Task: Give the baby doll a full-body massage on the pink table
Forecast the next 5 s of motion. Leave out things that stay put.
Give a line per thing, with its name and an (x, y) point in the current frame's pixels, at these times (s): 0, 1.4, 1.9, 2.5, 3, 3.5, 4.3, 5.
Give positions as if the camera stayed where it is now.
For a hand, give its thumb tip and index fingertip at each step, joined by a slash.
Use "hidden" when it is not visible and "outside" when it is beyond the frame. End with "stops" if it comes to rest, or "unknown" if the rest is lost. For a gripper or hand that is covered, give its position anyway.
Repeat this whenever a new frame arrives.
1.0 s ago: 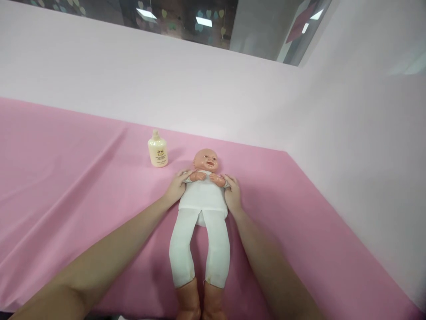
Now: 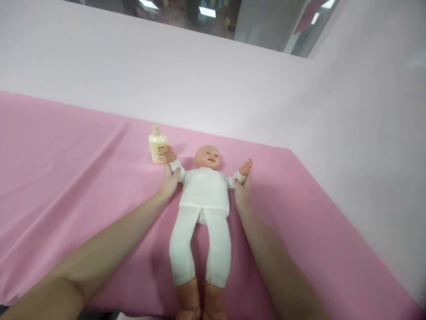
left hand: (179, 168)/(173, 154) (189, 170)/(190, 161) (178, 164)/(176, 157) (186, 169)/(181, 156) (189, 175)/(192, 162) (174, 165)/(170, 161) (189, 176)/(196, 167) (177, 166)/(174, 159)
right hand: (235, 178)/(244, 164) (230, 184)/(226, 169) (234, 181)/(243, 166) (234, 174)/(236, 163) (223, 179)/(224, 168) (241, 174)/(250, 169) (226, 183)/(221, 170) (238, 176)/(248, 166)

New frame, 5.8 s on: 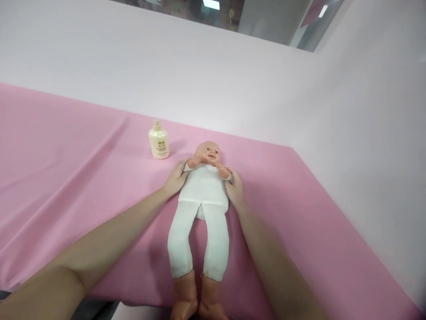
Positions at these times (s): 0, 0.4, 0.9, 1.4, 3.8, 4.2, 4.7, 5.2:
left hand: (188, 170)/(191, 158) (173, 161)/(172, 157) (184, 165)/(183, 155) (185, 167)/(184, 156) (168, 158)/(174, 152) (182, 161)/(184, 156) (192, 168)/(193, 160) (187, 164)/(187, 156)
right hand: (226, 179)/(224, 168) (237, 175)/(245, 164) (231, 175)/(235, 164) (231, 174)/(239, 161) (244, 174)/(252, 162) (230, 175)/(233, 163) (225, 179)/(222, 165) (227, 177)/(227, 165)

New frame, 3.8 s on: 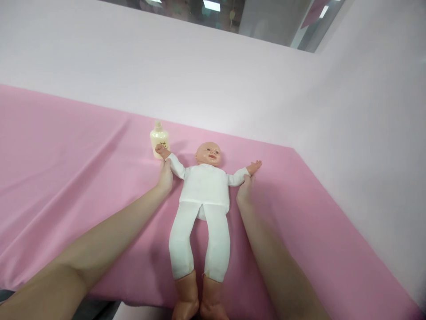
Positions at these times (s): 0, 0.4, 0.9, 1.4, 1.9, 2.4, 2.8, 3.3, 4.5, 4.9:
left hand: (169, 159)/(175, 153) (183, 162)/(185, 157) (193, 169)/(194, 161) (188, 165)/(188, 157) (185, 163)/(185, 158) (184, 162)/(184, 158) (187, 164)/(187, 158) (188, 165)/(188, 157) unknown
right hand: (245, 174)/(253, 163) (231, 176)/(234, 164) (226, 180)/(223, 166) (228, 178)/(228, 165) (232, 175)/(233, 165) (233, 175)/(234, 165) (231, 175)/(233, 165) (228, 177)/(229, 165) (244, 175)/(252, 164) (238, 173)/(242, 163)

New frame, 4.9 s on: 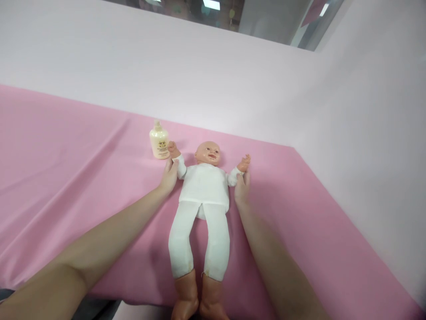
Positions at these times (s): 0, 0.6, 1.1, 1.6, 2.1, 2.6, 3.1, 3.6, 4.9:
left hand: (177, 158)/(179, 157) (192, 167)/(192, 159) (180, 160)/(181, 159) (177, 158)/(178, 157) (192, 168)/(191, 158) (194, 170)/(195, 161) (191, 167)/(191, 158) stops
right hand: (238, 173)/(241, 163) (227, 179)/(224, 166) (234, 174)/(235, 164) (241, 172)/(246, 161) (232, 174)/(233, 164) (226, 178)/(225, 165) (229, 176)/(229, 164) stops

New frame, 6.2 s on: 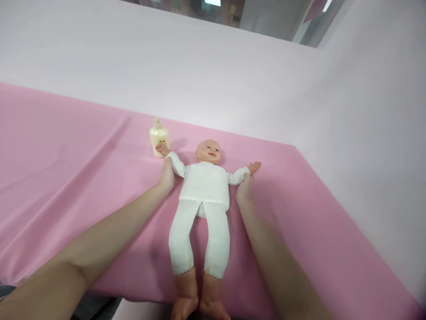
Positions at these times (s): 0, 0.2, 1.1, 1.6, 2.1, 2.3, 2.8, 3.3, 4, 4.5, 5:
left hand: (171, 156)/(182, 154) (175, 157)/(181, 157) (183, 160)/(184, 159) (172, 156)/(183, 155) unknown
right hand: (246, 173)/(252, 163) (242, 171)/(248, 161) (232, 174)/(233, 164) (244, 172)/(250, 161) (239, 170)/(242, 160) (234, 172)/(235, 163) (227, 175)/(226, 163) stops

